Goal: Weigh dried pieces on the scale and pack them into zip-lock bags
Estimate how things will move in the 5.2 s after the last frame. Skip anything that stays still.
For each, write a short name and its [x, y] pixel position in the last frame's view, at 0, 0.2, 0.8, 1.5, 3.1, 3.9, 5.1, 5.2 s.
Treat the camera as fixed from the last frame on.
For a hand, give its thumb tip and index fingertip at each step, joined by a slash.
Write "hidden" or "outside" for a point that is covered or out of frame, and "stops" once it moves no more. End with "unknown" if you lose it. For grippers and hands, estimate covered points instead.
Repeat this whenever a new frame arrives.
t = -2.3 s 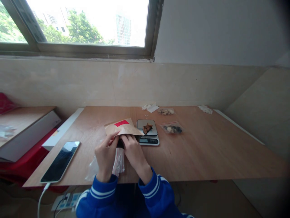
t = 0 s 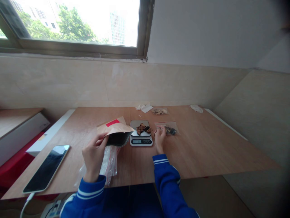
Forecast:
left hand: [108, 136]/[107, 135] [108, 136]/[108, 135] [108, 137]/[107, 135] [109, 138]/[108, 136] [109, 145]/[109, 143] [110, 145]/[109, 143] [105, 142]/[104, 140] [105, 143]/[104, 140]

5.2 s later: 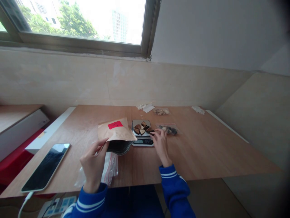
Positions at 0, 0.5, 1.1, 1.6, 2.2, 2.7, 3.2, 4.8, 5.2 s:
brown paper pouch with red label: [116, 133] [117, 132] [116, 132] [118, 132] [117, 134] [118, 133] [117, 133] hidden [109, 119]
dark dried slice: hidden hidden hidden hidden hidden [120, 150] [126, 147] [148, 121] [148, 123]
left hand: [107, 142]/[106, 139] [107, 141]/[106, 139] [108, 140]/[106, 138] [110, 141]/[109, 138] [112, 147]/[113, 145] [112, 146]/[112, 143] [111, 143]/[110, 141] unknown
right hand: [152, 133]/[150, 134] [153, 135]/[150, 131] [157, 137]/[153, 136] [148, 149]/[140, 146] [112, 146]/[105, 142] [117, 152]/[110, 148] [125, 150]/[122, 144] [150, 117]/[148, 119] [157, 117]/[151, 118]

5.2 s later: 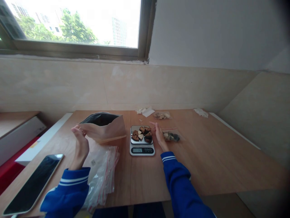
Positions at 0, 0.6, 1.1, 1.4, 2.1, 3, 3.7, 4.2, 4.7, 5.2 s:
brown paper pouch with red label: [104, 127] [107, 122] stops
small dark dried piece: hidden hidden hidden hidden [146, 133] [147, 133] [157, 131] stops
left hand: [72, 128]/[88, 122] [98, 155]/[97, 158] [107, 157]/[108, 159] stops
right hand: [157, 123]/[150, 123] [158, 126]/[152, 127] [157, 129]/[152, 129] [151, 134]/[151, 130] [151, 134]/[149, 128] [150, 135]/[149, 136] [158, 133]/[156, 133] [157, 136]/[156, 133] [157, 135]/[156, 133] [157, 133]/[156, 128]

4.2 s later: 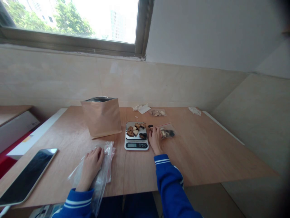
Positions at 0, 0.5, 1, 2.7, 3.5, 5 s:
small dark dried piece: [150, 126] [150, 126] [149, 127] hidden [139, 127] [138, 127]

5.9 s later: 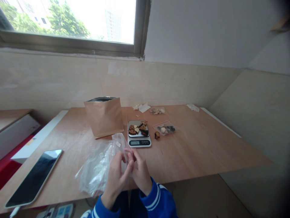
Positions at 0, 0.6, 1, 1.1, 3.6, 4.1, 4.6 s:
brown paper pouch with red label: [105, 117] [105, 117] [107, 116] [108, 118] [109, 134] stops
clear zip-lock bag: [121, 147] [106, 143] [108, 151] stops
left hand: [129, 159]/[128, 162] [115, 143]/[112, 145] [101, 102]/[102, 99] [100, 104]/[102, 106] [104, 145]/[106, 142] stops
right hand: [129, 154]/[124, 150] [125, 172]/[119, 172] [136, 177]/[130, 179] [135, 179]/[128, 182] unknown

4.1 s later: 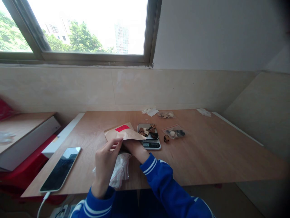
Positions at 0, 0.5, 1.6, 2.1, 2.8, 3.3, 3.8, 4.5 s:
brown paper pouch with red label: [123, 133] [123, 133] [118, 125] [115, 120] stops
clear zip-lock bag: [130, 142] [130, 142] [130, 142] [130, 142] [132, 150] [145, 137] [134, 134] [130, 133]
small tan dried piece: hidden hidden [154, 141] [151, 136] hidden hidden hidden hidden
left hand: [121, 142]/[122, 140] [122, 143]/[123, 141] [110, 119]/[108, 117] [104, 118]/[101, 117] [124, 168]/[122, 169] [135, 149]/[133, 156] [129, 134]/[127, 141] [131, 134]/[131, 141]

